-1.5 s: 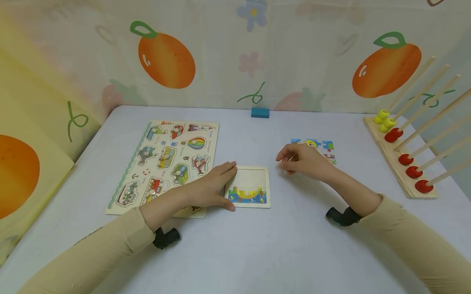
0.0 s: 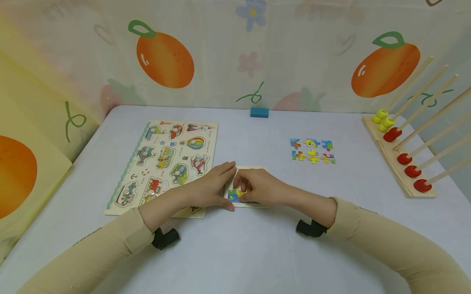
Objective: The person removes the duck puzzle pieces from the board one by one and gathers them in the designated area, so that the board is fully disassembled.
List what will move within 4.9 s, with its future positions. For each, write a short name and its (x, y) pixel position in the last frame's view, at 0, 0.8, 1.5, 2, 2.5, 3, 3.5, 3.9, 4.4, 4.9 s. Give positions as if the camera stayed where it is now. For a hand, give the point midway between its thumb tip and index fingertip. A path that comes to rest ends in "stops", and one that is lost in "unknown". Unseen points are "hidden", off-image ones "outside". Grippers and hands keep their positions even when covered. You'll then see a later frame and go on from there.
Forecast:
blue and green corner puzzle piece: (233, 196) (232, 196) (233, 196) (233, 195) (240, 190) (263, 172) (285, 165) (295, 164) (298, 168) (297, 168)
right hand: (234, 193) (233, 193) (233, 192) (233, 188) (239, 181) (263, 166) (283, 159) (294, 158) (295, 162) (294, 163)

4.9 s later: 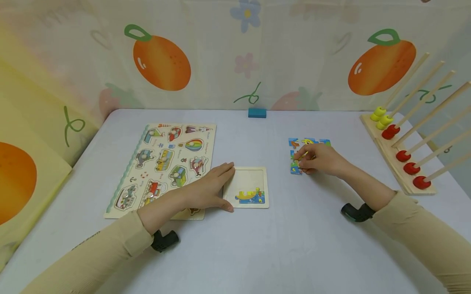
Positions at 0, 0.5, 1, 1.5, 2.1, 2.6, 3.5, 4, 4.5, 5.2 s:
right hand: (292, 163) (292, 162) (293, 160) (280, 163) (257, 179) (245, 191) (241, 195) stops

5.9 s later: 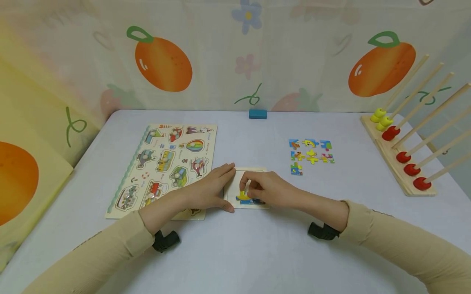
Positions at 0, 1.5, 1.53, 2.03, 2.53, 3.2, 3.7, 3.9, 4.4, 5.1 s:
yellow duck belly puzzle piece: (245, 198) (289, 166) (290, 165) (308, 161) (313, 166) (313, 170) stops
right hand: (241, 192) (286, 161) (288, 160) (306, 158) (311, 162) (310, 166) (310, 168) (310, 168) (310, 167) (297, 164)

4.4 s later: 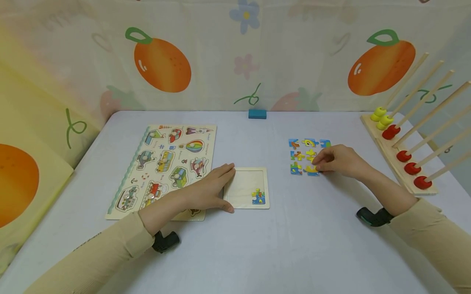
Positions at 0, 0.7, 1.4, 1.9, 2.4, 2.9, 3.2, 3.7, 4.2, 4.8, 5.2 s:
right hand: (310, 166) (297, 164) (270, 180) (257, 190) (256, 194) (256, 196) (256, 196) (256, 196) (255, 195) (255, 191) (259, 187)

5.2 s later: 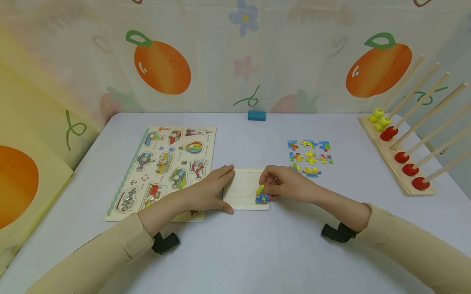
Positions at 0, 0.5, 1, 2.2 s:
blue and yellow corner puzzle piece: (262, 196) (272, 187) (288, 174) (328, 166)
right hand: (258, 188) (271, 179) (285, 168) (322, 159)

